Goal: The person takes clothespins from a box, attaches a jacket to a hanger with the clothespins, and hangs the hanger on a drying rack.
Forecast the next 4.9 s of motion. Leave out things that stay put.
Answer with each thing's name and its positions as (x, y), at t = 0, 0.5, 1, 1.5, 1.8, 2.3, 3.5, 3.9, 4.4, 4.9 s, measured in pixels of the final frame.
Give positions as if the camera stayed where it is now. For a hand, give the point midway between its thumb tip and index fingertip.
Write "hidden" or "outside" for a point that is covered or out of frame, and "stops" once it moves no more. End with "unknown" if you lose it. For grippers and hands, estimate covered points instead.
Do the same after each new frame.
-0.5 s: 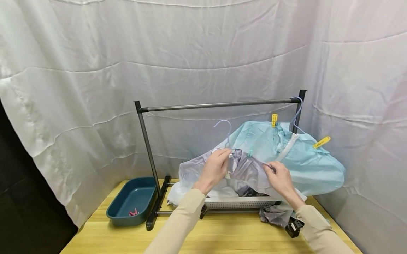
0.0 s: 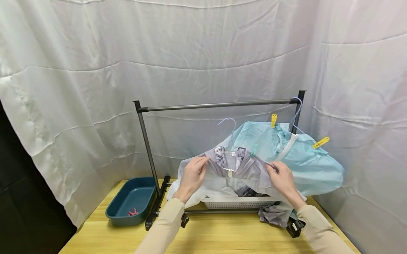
pink clothespin: (133, 212) (133, 212) (133, 212) hidden hidden hidden hidden hidden hidden (135, 183)
left hand: (209, 161) (195, 173) (171, 182) (150, 196) (143, 201) (136, 208) (138, 204) (136, 200) (140, 193) (141, 179)

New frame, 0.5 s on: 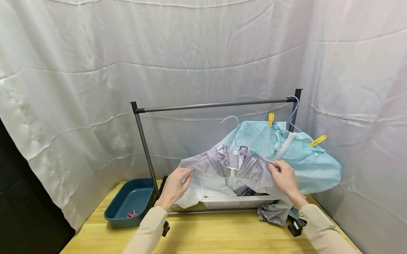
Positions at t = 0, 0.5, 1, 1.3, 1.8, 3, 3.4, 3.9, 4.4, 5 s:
pink clothespin: (132, 214) (132, 214) hidden hidden hidden hidden hidden hidden (133, 184) (137, 179)
left hand: (194, 173) (170, 183) (149, 197) (141, 203) (135, 209) (137, 206) (134, 201) (138, 195) (140, 180) (144, 175)

